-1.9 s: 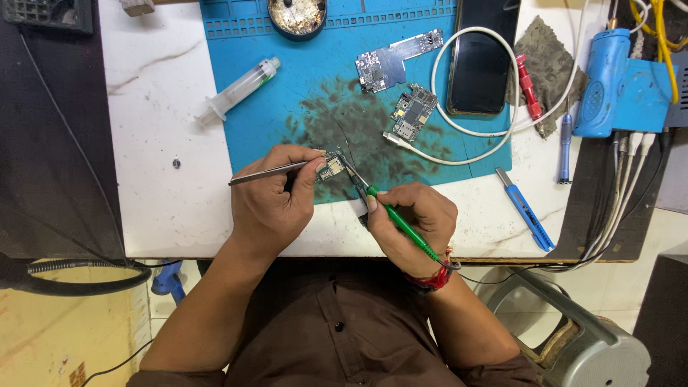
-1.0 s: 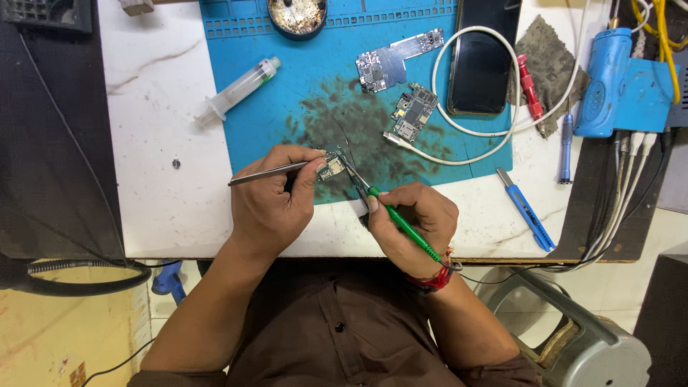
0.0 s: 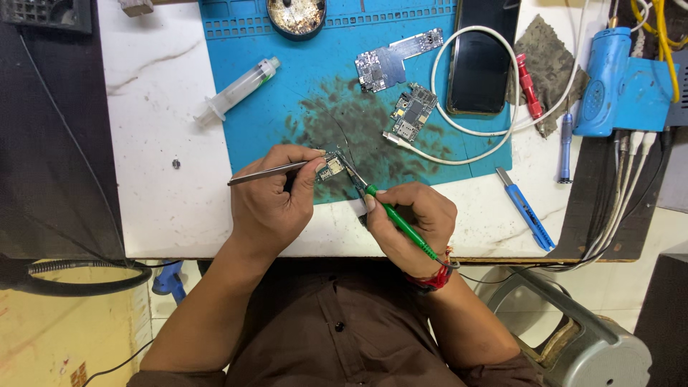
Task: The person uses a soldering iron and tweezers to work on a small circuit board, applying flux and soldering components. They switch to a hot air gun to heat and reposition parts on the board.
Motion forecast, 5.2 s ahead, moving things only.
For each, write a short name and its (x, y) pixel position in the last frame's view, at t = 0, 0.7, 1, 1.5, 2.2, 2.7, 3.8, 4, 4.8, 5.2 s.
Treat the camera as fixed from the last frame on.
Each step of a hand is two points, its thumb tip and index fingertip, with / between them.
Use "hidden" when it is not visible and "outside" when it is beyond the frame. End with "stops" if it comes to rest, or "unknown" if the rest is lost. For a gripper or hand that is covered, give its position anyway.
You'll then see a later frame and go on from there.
green soldering iron: (392, 214) (391, 214) (392, 213) (392, 214) (393, 215) (396, 215) (399, 213) (402, 211) (409, 216) (410, 237)
right hand: (372, 197)/(381, 197) (370, 197)/(380, 195) (371, 196)/(381, 194) (370, 198)/(381, 197) (371, 197)/(381, 195) (372, 196)/(382, 196) (372, 195)/(381, 195) (376, 193)/(385, 193) (380, 191)/(389, 188) (386, 203)/(383, 197)

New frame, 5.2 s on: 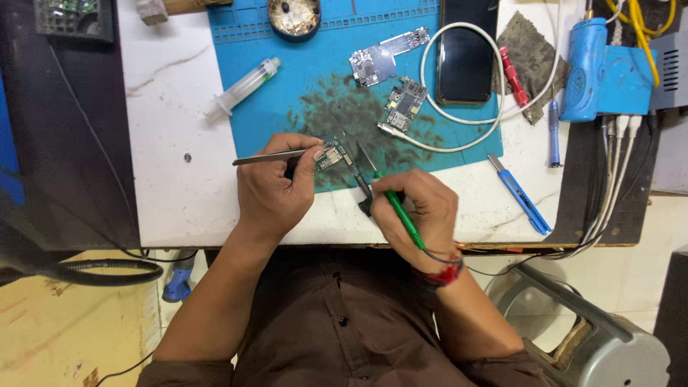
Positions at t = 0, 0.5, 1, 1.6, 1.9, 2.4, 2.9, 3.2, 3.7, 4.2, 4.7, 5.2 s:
green soldering iron: (393, 201) outside outside outside hidden hidden hidden hidden hidden hidden hidden hidden
metal tweezers: (277, 156) (268, 159) (266, 157) (329, 190) (377, 222) (448, 164) (435, 139) (431, 138) (424, 137) (425, 138) (417, 149) (427, 142)
clear plastic flux syringe: (244, 87) (244, 87) (244, 87) (244, 87) (244, 87) (297, 86) (329, 113) (331, 115) (334, 118) (338, 122) (308, 135) (294, 104)
left hand: (316, 148)/(313, 144) (316, 148)/(310, 144) (315, 144)/(309, 140) (370, 182)/(356, 171) (394, 261)/(375, 188) (296, 100)/(297, 78) (328, 118)/(328, 104) (330, 118)/(329, 106) (334, 123)/(333, 108) (333, 127)/(334, 108) (334, 134)/(318, 113) (307, 109)/(298, 85)
right hand: (383, 191)/(379, 185) outside outside (425, 197)/(449, 165) (379, 193)/(386, 162) (416, 164)/(425, 137) (403, 134)/(406, 113) (400, 134)/(403, 114) (396, 127)/(393, 113) (401, 138)/(411, 123) (387, 149)/(401, 139) (411, 146)/(418, 119)

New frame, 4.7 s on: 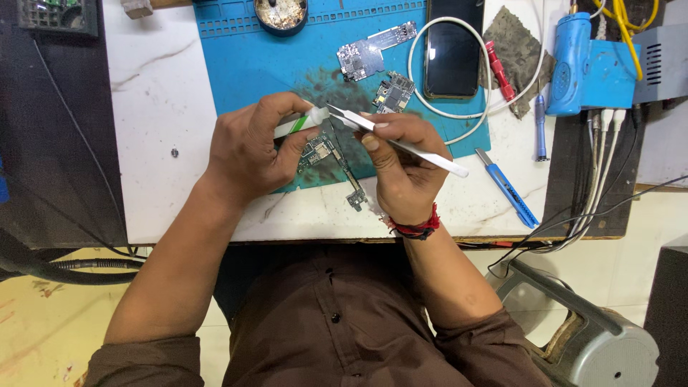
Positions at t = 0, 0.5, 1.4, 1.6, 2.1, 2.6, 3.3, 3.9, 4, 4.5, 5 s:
metal tweezers: (398, 141) (408, 134) (379, 176) (378, 175) (374, 173) (375, 177) (412, 178) (382, 196) (380, 194) (377, 189) (377, 189)
green L-shaped circuit board: (323, 151) (323, 151) (320, 153) (320, 152) (318, 154) (312, 161) (304, 167) (315, 160) stops
clear plastic flux syringe: (290, 126) (277, 97) (270, 128) stops
left hand: (318, 129)/(302, 107) (292, 105)/(283, 82) (321, 166)/(302, 143) (321, 165)/(303, 143) (320, 166)/(303, 143) (308, 165)/(307, 138) (327, 184)/(311, 176) (330, 192)/(313, 160) stops
right hand: (369, 141)/(381, 131) (393, 138)/(399, 113) (358, 168)/(359, 153) (356, 166)/(359, 152) (353, 166)/(355, 150) (356, 173)/(359, 159) (396, 182)/(400, 160) (362, 192)/(360, 177) (361, 189)/(358, 174) stops

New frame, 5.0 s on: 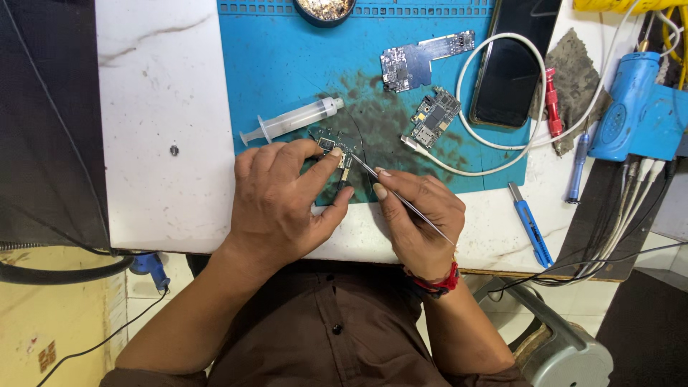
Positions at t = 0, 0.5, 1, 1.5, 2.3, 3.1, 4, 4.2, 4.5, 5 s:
green soldering iron: hidden hidden hidden hidden outside outside (406, 213) stops
metal tweezers: (403, 198) (405, 199) (407, 199) (399, 199) (282, 151) (289, 164) (290, 155) stops
green L-shaped circuit board: (339, 155) (340, 157) (339, 154) (342, 147) (337, 174) (341, 174) (339, 160) stops
left hand: (346, 195)/(335, 155) (347, 195)/(336, 156) (344, 194)/(335, 155) (344, 193)/(357, 157) (325, 160)/(324, 152) (328, 166)/(327, 161) (329, 153)/(324, 147) stops
right hand: (379, 190)/(381, 175) (381, 189)/(382, 174) (384, 188)/(386, 173) (377, 193)/(390, 183) outside (673, 247)/(680, 248) (387, 196)/(395, 193) stops

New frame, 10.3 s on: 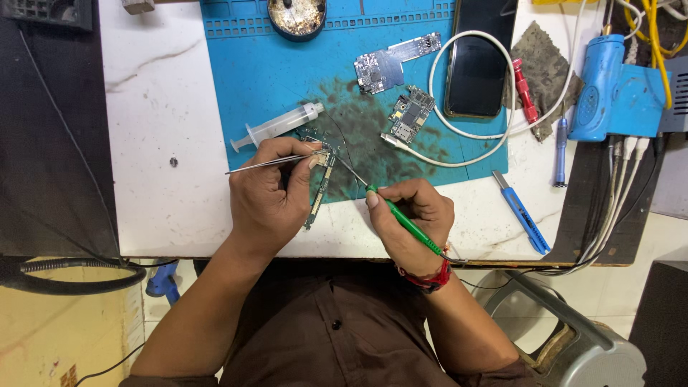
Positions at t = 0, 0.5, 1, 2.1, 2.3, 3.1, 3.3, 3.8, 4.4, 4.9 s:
green soldering iron: (392, 209) (392, 207) (392, 207) (396, 204) (396, 205) (394, 207) (392, 208) (404, 205) (385, 229) (377, 204)
metal tweezers: (274, 161) (275, 161) (276, 160) (275, 162) (275, 161) (275, 162) (275, 162) (268, 168) (281, 139) (252, 167)
green L-shaped circuit board: (324, 160) (323, 160) (325, 159) (324, 161) (324, 160) (323, 161) (322, 161) (319, 161) (330, 175) (327, 175)
left hand: (314, 155)/(308, 150) (314, 155)/(309, 149) (315, 155)/(308, 148) (314, 156)/(307, 149) (315, 156)/(307, 149) (313, 154)/(307, 148) (310, 156)/(305, 149) (302, 155)/(292, 149) (307, 146)/(300, 134) (292, 167)/(283, 162)
right hand: (374, 196)/(382, 193) (374, 196)/(382, 193) (374, 195)/(382, 193) (380, 194)/(388, 184) (378, 195)/(386, 188) (374, 194)/(383, 189) (374, 196)/(382, 191) (387, 192)/(396, 188) (345, 224)/(365, 195) (357, 192)/(363, 169)

